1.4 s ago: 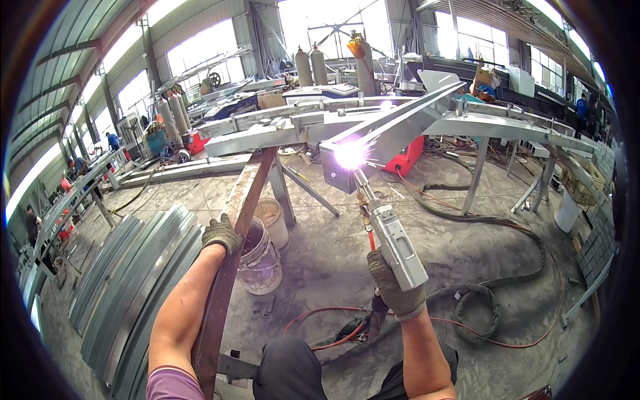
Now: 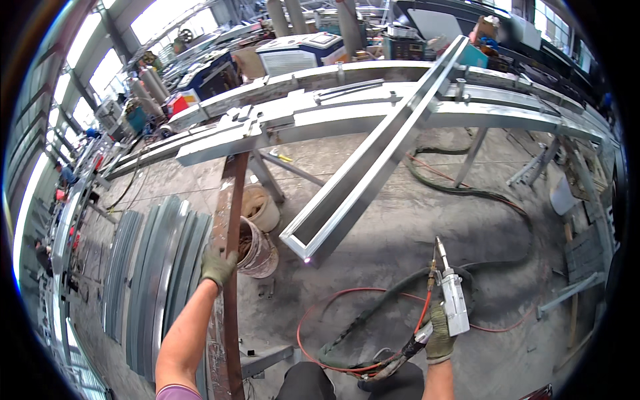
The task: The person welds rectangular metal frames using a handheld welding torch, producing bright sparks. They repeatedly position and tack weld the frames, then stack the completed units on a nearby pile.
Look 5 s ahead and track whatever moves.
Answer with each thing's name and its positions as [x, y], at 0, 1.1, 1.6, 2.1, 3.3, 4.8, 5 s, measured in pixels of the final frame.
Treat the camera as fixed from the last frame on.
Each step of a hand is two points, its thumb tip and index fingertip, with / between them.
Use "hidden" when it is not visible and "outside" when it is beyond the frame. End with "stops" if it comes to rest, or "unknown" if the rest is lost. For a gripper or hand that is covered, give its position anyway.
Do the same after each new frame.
silver handheld welding torch: [452, 295] [496, 331] [490, 333] [477, 337] [473, 297] [384, 308] [382, 308]
long rectangular metal frame: [390, 140] [423, 87] [406, 112] [392, 109] [412, 115] [365, 210] [365, 210]
left hand: [237, 256]/[223, 244] [339, 207]/[321, 184] [347, 213]/[325, 212] [349, 204]/[325, 196] [376, 208]/[362, 205] [309, 298]/[306, 277] [339, 346]/[338, 309]
right hand: [434, 308]/[434, 310] [479, 337]/[476, 336] [466, 346]/[464, 344] [450, 357]/[455, 347] [447, 322]/[449, 315] [365, 320]/[370, 311] [359, 320]/[364, 313]

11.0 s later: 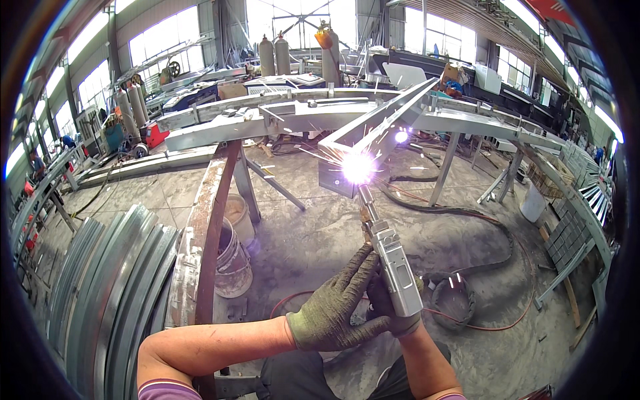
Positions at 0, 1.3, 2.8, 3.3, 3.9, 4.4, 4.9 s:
silver handheld welding torch: [393, 260] [392, 266] [390, 273] stops
right hand: [370, 283]/[370, 270] [367, 288]/[366, 277] [368, 295]/[367, 285] [369, 306]/[369, 284] [369, 306]/[367, 286] [373, 308]/[369, 288] [377, 307]/[369, 288]

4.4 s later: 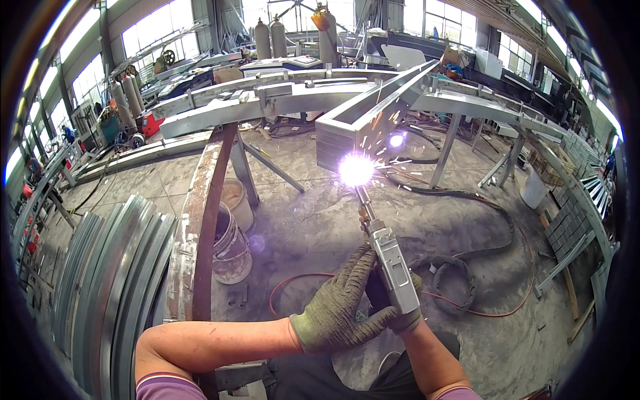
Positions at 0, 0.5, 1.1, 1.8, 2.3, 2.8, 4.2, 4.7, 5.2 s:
silver handheld welding torch: [391, 260] [391, 262] [388, 263] [375, 257] [384, 236] [460, 249] [578, 198] [543, 92] [521, 124]
long rectangular metal frame: [384, 103] [384, 103] [384, 103] [384, 103] [384, 103] [384, 103] [426, 61] stops
right hand: [373, 294]/[369, 273] [378, 293]/[369, 273] [369, 290]/[368, 280] [355, 282]/[360, 273] [368, 253]/[371, 245] [440, 257]/[440, 260] [582, 205]/[580, 210] [549, 96]/[549, 96] [523, 126]/[524, 131]

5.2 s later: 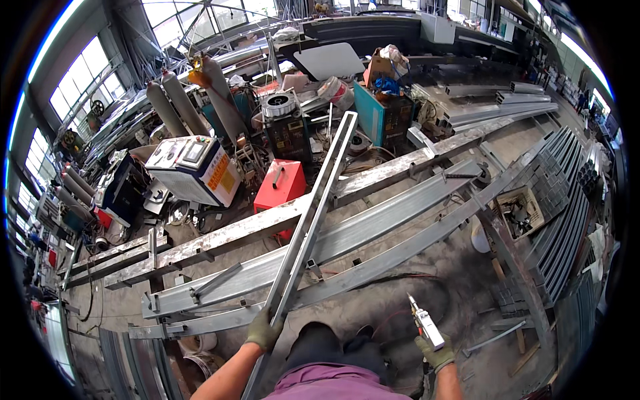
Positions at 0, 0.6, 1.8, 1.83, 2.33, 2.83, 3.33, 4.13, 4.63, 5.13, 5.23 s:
silver handheld welding torch: [426, 324] [435, 346] [435, 310] [436, 309] [443, 319] [439, 335] [441, 340] [456, 349] [465, 344] [469, 350] [470, 350]
long rectangular metal frame: [304, 238] [315, 211] [327, 213] [330, 215] [370, 244] [372, 250] [360, 262] [366, 261] [391, 263] [408, 259] [407, 259]
left hand: [284, 318]/[270, 306] [316, 249]/[306, 249] [298, 252]/[290, 274] [300, 254]/[292, 275] [317, 269]/[304, 281] [309, 251]/[292, 253] [320, 251]/[303, 248] [328, 236]/[318, 231] [368, 266]/[377, 238] [416, 282]/[429, 250] [415, 282]/[428, 251]
right hand: [418, 341]/[424, 336] [422, 360]/[434, 354] [423, 321]/[433, 303] [423, 318]/[433, 299] [427, 331]/[432, 326] [424, 339]/[429, 339] [425, 342]/[431, 341] [441, 351]/[446, 350] [454, 349]/[459, 347] [463, 355]/[465, 353] [463, 354]/[466, 351]

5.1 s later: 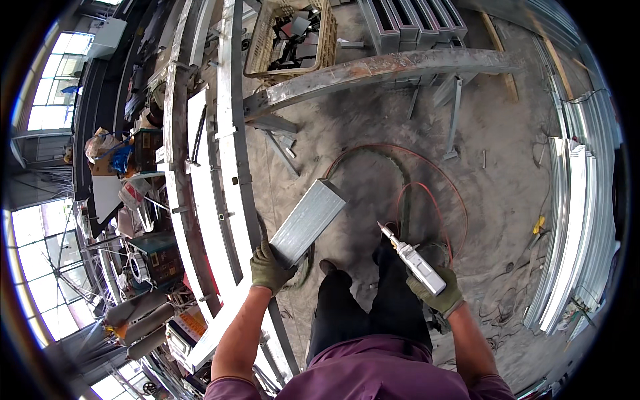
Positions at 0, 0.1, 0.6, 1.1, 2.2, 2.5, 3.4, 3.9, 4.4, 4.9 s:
silver handheld welding torch: [416, 263] [416, 263] [415, 242] [410, 213] [427, 189] [425, 184] [427, 198] [415, 197] [397, 235] [400, 236]
long rectangular metal frame: [262, 272] [262, 273] [265, 273] [264, 272] [269, 286] [265, 282] [252, 269] [250, 272] [252, 263] [254, 263]
left hand: [293, 269]/[262, 239] [292, 270]/[262, 241] [294, 268]/[266, 244] [290, 280]/[259, 250] [311, 287]/[274, 272] [304, 280]/[266, 261] [270, 248]/[270, 243] [278, 246]/[273, 236] [281, 242]/[267, 224] [306, 260]/[300, 236]
right hand: [408, 286]/[413, 272] [409, 283]/[413, 269] [406, 266]/[411, 250] [409, 232]/[406, 222] [428, 209]/[428, 199] [426, 205]/[427, 196] [425, 223]/[425, 211] [410, 225]/[411, 215] [379, 255]/[384, 251] [377, 259]/[382, 254]

